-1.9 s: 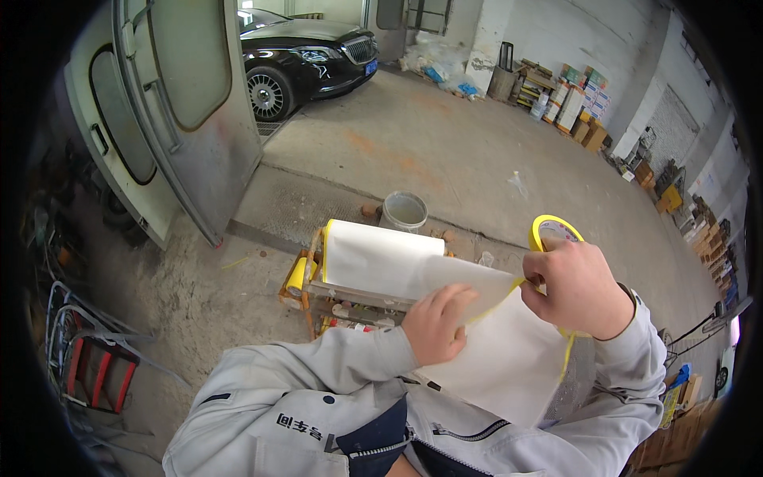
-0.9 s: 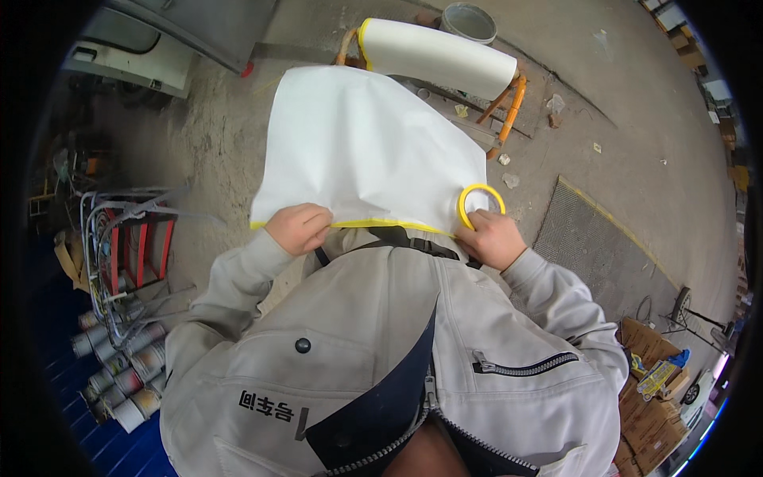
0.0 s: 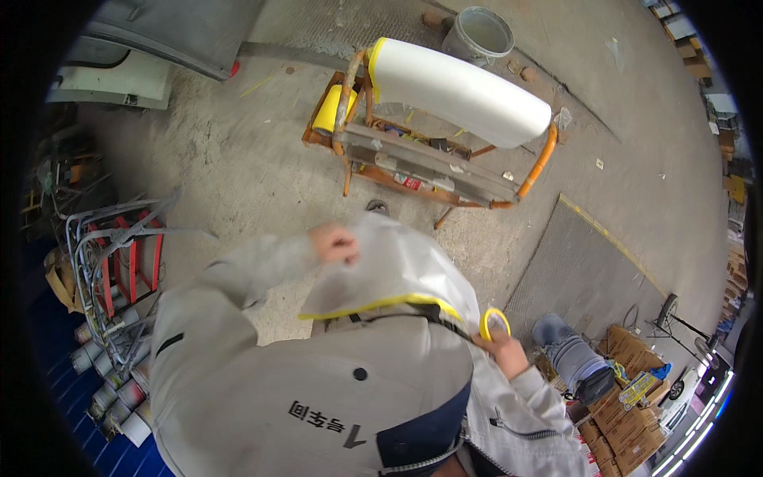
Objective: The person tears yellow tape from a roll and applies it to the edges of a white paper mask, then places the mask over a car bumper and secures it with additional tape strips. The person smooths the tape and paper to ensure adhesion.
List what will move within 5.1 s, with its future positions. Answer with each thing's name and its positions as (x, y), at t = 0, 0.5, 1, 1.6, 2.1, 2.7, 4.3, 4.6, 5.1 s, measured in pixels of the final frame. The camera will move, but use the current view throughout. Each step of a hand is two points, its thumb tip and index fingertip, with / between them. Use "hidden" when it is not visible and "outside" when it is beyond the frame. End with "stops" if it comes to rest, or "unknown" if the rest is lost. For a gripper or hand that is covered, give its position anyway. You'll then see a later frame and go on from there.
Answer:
yellow masking tape roll: (495, 326) (481, 357) (468, 382) (466, 383) (471, 374) (477, 363) (506, 364) (585, 418) hidden
white masking paper sheet with yellow tape edge: (393, 272) (391, 287) stops
white masking paper sheet with yellow tape edge: hidden hidden hidden hidden hidden (410, 168) (563, 437) (584, 439) (571, 441)
large white masking paper roll: (460, 91) (460, 91) (460, 91) (460, 91) (472, 93) (490, 93) (453, 94) stops
left hand: (353, 251)/(353, 258) (397, 192)/(389, 186) (398, 187)/(396, 174) (397, 142)/(382, 122) (382, 124)/(386, 130) (370, 175)/(373, 181) (515, 449)/(505, 443) (518, 473)/outside (555, 455)/(558, 460)
right hand: (476, 358)/(472, 339) (455, 405)/(453, 391) (450, 407)/(449, 395) (446, 410)/(446, 398) (446, 409)/(447, 400) (459, 390)/(461, 377) (506, 376)/(495, 368) (594, 424)/(569, 414) (581, 409)/(579, 402)

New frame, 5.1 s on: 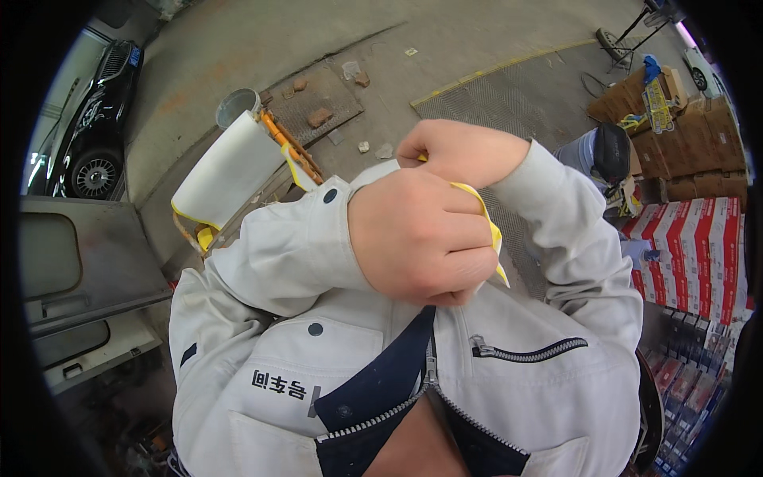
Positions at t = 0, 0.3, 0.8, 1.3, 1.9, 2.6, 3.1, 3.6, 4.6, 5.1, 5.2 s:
yellow masking tape roll: hidden hidden hidden outside outside outside (167, 17) (115, 70) hidden hidden hidden
white masking paper sheet with yellow tape edge: (477, 215) (519, 123) (470, 47) outside outside outside (171, 14) (115, 72) (51, 168) (39, 204) (38, 211)
left hand: (458, 258)/(451, 257) (516, 162)/(516, 153) (478, 64)/(471, 52) (414, 13)/outside outside outside/(203, 1) (167, 19)/(164, 18) (109, 79)/(106, 79) (44, 175)/(41, 175) (33, 206)/(31, 209) (33, 214)/(31, 216)
right hand: (387, 182)/(431, 178) (430, 107)/(472, 112) (425, 60)/(434, 56) outside outside outside (177, 11)/(169, 16) (123, 66)/(117, 72) (60, 157)/(59, 162) (45, 194)/(46, 198) (45, 202)/(45, 206)

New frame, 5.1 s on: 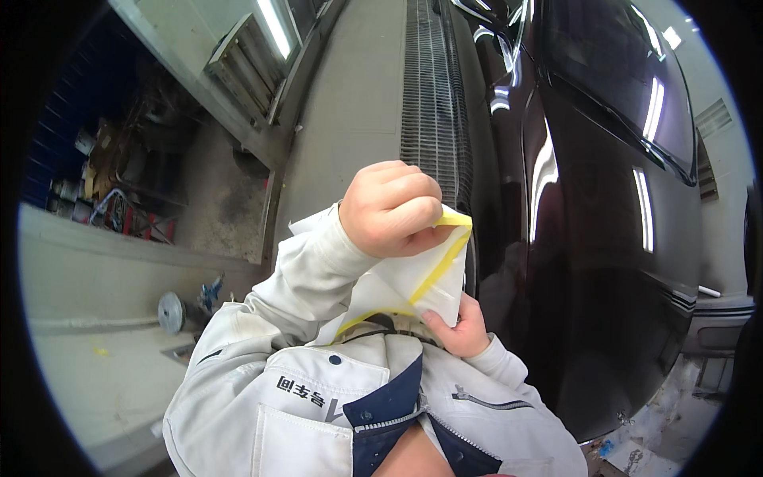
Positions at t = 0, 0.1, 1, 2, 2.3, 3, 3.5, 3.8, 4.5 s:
white masking paper sheet with yellow tape edge: (411, 272) (409, 223) (372, 15) outside outside outside outside outside outside
left hand: (449, 218)/(425, 213) (438, 165)/(418, 156) (360, 16)/(354, 9) outside outside outside outside outside outside
right hand: (426, 314)/(424, 291) (425, 270)/(422, 250) outside outside outside outside outside outside outside

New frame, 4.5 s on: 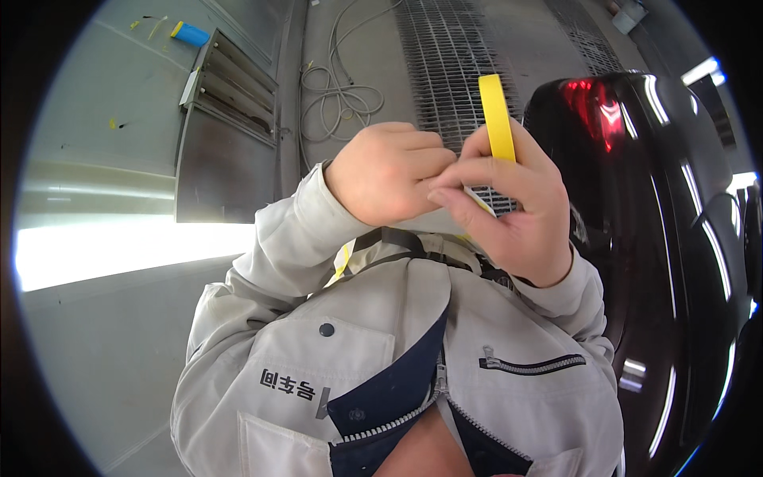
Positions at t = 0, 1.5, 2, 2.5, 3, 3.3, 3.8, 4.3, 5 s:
yellow masking tape roll: (497, 122) outside outside outside outside outside stops
white masking paper sheet with yellow tape edge: (441, 221) outside outside outside outside outside outside stops
left hand: (435, 193)/(445, 175) outside outside unknown
right hand: (448, 195)/(447, 179) outside outside outside outside outside stops

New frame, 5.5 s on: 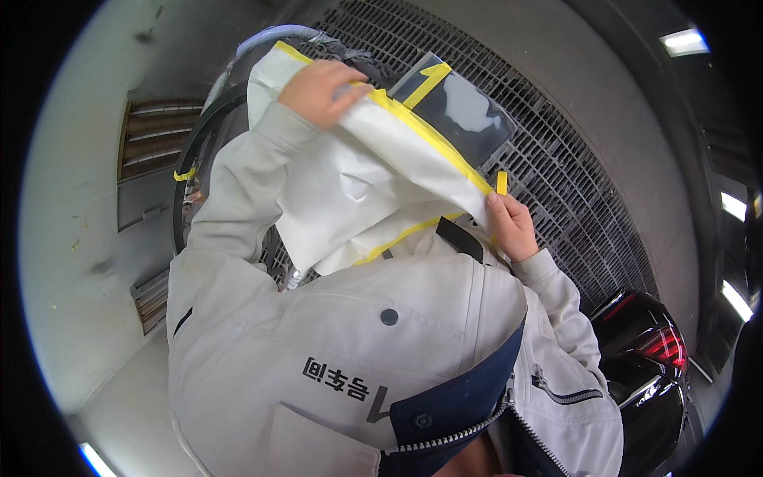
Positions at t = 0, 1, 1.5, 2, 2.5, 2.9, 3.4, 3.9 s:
yellow masking tape roll: (502, 185) (486, 184) (463, 172) (461, 155) (520, 192) (453, 180) (440, 186) (442, 187)
white masking paper sheet with yellow tape edge: (364, 161) (365, 172) (379, 168) (367, 168) (375, 169) (373, 167) (346, 142) (368, 156)
left hand: (363, 94)/(359, 82) (375, 99)/(353, 88) (417, 137)/(386, 58) (410, 140)/(381, 56) (410, 136)/(383, 52) (416, 140)/(385, 54) (422, 186)/(452, 136) (384, 164)/(382, 103)
right hand: (488, 196)/(479, 207) (479, 186)/(462, 198) (454, 176)/(435, 186) (433, 162)/(426, 159) (487, 187)/(488, 178) (445, 165)/(432, 166) (445, 158)/(438, 159) (451, 162)/(442, 166)

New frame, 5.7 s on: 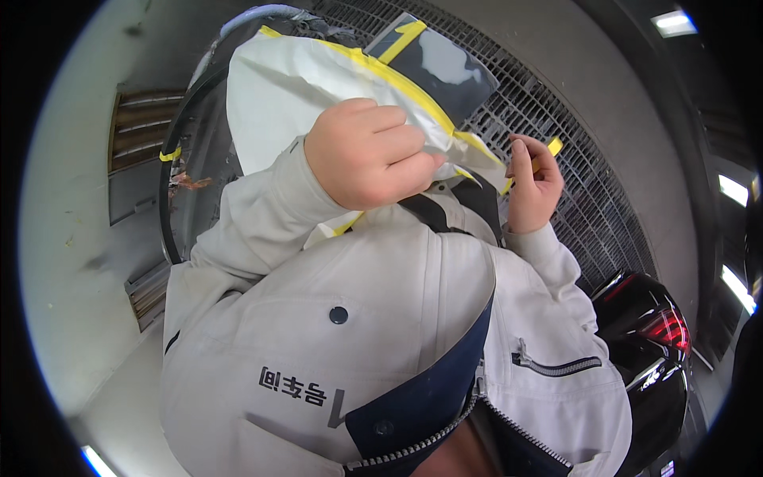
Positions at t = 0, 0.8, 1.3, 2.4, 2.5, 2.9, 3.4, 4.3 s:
yellow masking tape roll: (542, 155) (549, 158) (585, 150) (549, 156) (551, 158) (560, 161) (590, 158) (561, 139)
white masking paper sheet with yellow tape edge: (310, 107) (322, 111) (315, 104) (319, 104) (319, 105) (320, 104) (322, 103) (328, 98)
left hand: (418, 154)/(392, 167) (433, 209)/(443, 190) (453, 188)/(432, 187) (424, 199)/(426, 189) (425, 199)/(425, 189) (432, 201)/(429, 190) (449, 194)/(430, 192) (428, 174)/(430, 170)
right hand: (513, 140)/(509, 136) (460, 217)/(455, 201) (509, 188)/(517, 178) (475, 200)/(468, 184) (474, 198)/(468, 184) (480, 199)/(473, 187) (504, 208)/(516, 202) (518, 136)/(520, 135)

